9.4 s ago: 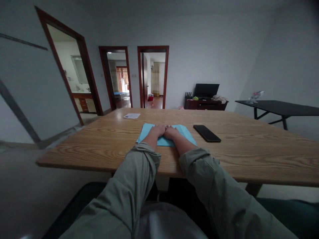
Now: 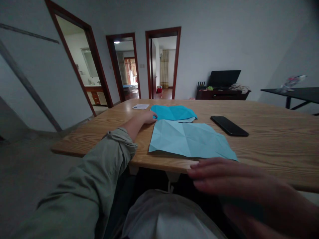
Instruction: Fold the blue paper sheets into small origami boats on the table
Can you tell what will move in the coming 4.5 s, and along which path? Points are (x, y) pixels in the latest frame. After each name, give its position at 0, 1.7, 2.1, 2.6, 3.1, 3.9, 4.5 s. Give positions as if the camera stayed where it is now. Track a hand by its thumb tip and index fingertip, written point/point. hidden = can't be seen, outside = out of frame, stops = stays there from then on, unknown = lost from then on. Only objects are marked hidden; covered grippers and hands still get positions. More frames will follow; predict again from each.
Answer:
light blue paper sheet: (188, 140) (180, 131) (178, 135) (178, 136) (178, 136) (175, 134) (171, 123)
left hand: (157, 121)/(157, 118) (169, 132)/(167, 125) (162, 117)/(164, 114) (166, 132)/(166, 124) (166, 133)/(167, 124) (165, 132)/(166, 126) (155, 134)/(162, 129)
right hand: (216, 202)/(200, 186) (192, 105)/(183, 105) (177, 138)/(174, 130) (184, 136)/(181, 129) (187, 133)/(182, 129) (187, 133)/(182, 129) (192, 138)/(180, 132)

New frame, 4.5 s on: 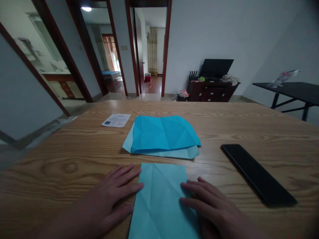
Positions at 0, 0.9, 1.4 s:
light blue paper sheet: (163, 201) (167, 195) (169, 198)
left hand: (130, 206)/(145, 187) (123, 181)/(128, 163) (149, 186)/(155, 158)
right hand: (206, 223)/(181, 207) (199, 197)/(190, 188) (208, 206)/(193, 191)

